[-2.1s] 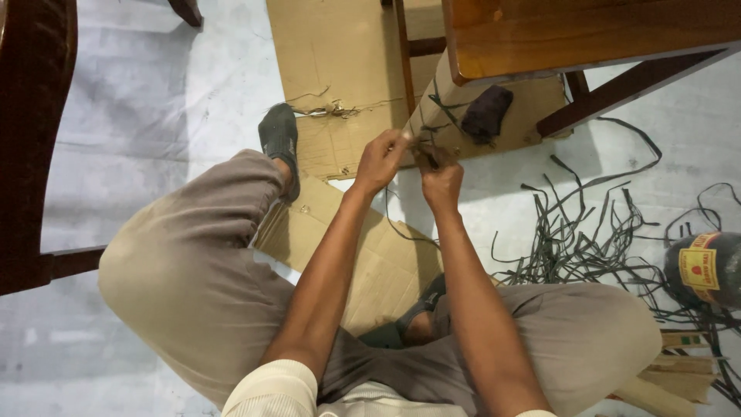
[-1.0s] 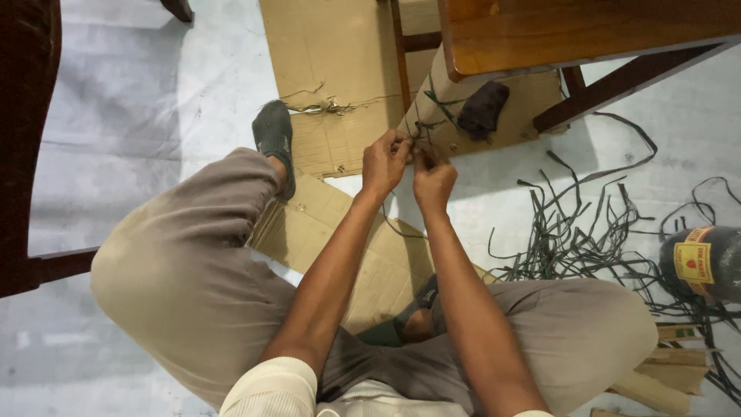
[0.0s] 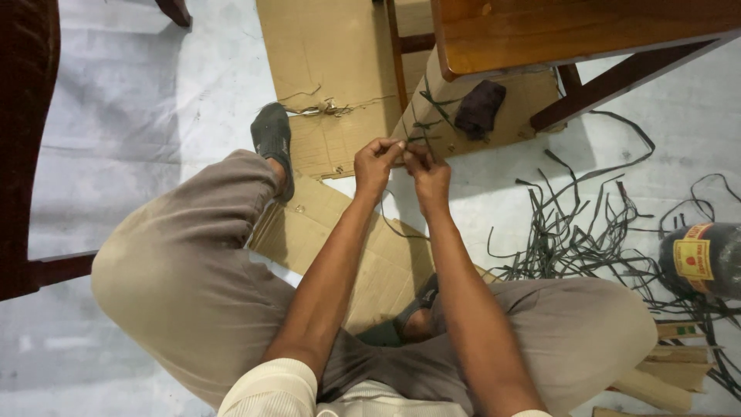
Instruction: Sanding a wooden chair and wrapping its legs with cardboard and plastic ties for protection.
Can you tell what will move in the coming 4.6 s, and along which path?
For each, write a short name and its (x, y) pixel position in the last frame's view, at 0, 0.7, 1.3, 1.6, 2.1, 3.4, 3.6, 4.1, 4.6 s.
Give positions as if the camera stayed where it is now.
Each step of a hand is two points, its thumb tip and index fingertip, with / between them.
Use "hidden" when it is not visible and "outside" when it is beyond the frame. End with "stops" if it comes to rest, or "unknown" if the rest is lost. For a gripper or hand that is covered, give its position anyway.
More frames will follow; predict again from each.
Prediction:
black plastic tie: (409, 144) (410, 142) (414, 140) (415, 139) (393, 139) stops
black plastic tie: hidden hidden hidden hidden hidden (485, 233) (460, 203) (415, 189) (390, 176)
left hand: (400, 145)/(401, 144) (398, 127)/(399, 131) (400, 124)/(403, 129) (405, 132)/(407, 133) (402, 147)/(404, 147) (442, 236)/(439, 231) (441, 222)/(441, 208) (415, 189)/(417, 194) (363, 158)/(363, 159)
right hand: (406, 153)/(406, 148) (415, 156)/(417, 155) (415, 164)/(415, 159) (412, 162)/(416, 162) (416, 183)/(416, 181) (474, 239)/(483, 233) (457, 211)/(461, 203) (429, 188)/(426, 183) (408, 198)/(405, 200)

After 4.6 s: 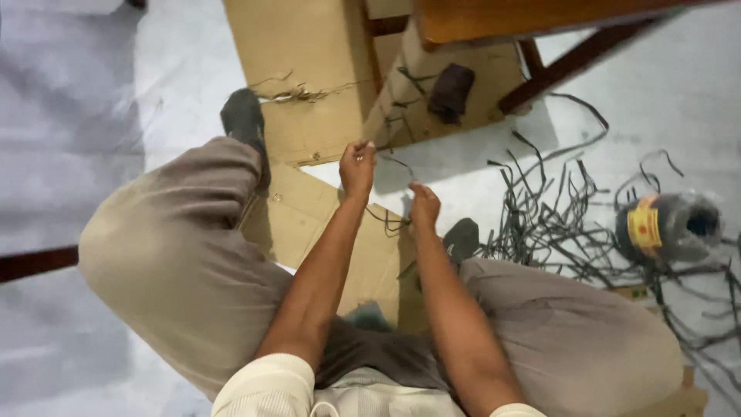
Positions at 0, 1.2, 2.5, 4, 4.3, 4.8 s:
black plastic tie: (396, 161) (372, 132) (380, 142) (377, 148) stops
left hand: (371, 143)/(369, 144) (363, 117)/(365, 108) (368, 134)/(369, 138) (377, 156)/(374, 153) (373, 153)/(373, 147) (372, 152)/(368, 149)
right hand: (415, 183)/(411, 185) (398, 126)/(401, 133) (392, 149)/(390, 149) (379, 145)/(380, 148) (380, 146)/(381, 146) (385, 152)/(380, 142)

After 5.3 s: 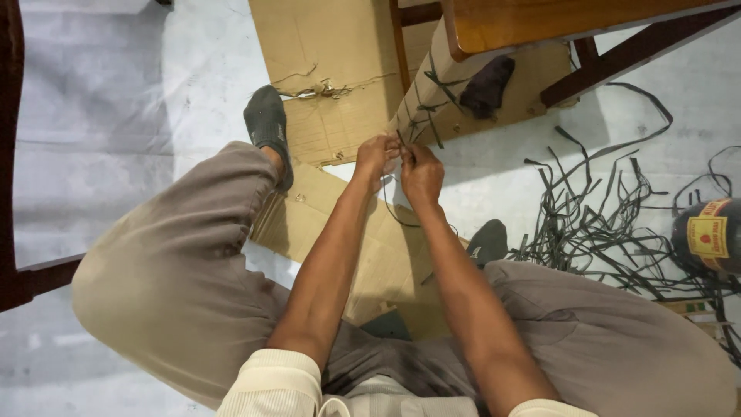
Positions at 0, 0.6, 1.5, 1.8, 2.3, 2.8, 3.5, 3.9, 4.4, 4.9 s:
left hand: (386, 135)/(396, 139) (397, 146)/(399, 145) (388, 139)/(387, 145) (381, 132)/(379, 137) (380, 120)/(377, 126) (377, 126)/(375, 130) (397, 143)/(392, 149) (384, 135)/(390, 135) (397, 139)/(394, 142) (395, 139)/(395, 143)
right hand: (405, 148)/(406, 146) (404, 148)/(405, 143) (399, 156)/(404, 147) (410, 148)/(411, 147) (418, 147)/(421, 134) (411, 155)/(412, 152) (405, 148)/(406, 136) (407, 146)/(408, 138) stops

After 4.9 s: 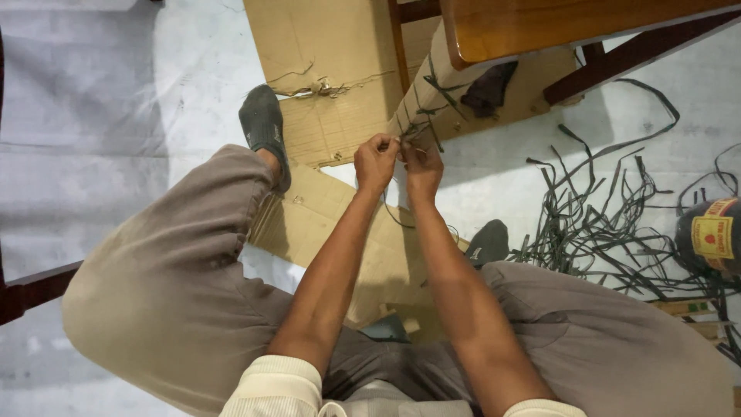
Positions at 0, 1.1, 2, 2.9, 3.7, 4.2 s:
right hand: (406, 143)/(408, 142) (403, 145)/(402, 138) (403, 145)/(404, 141) (409, 155)/(412, 159) (410, 162)/(410, 159) (402, 173)/(402, 176)

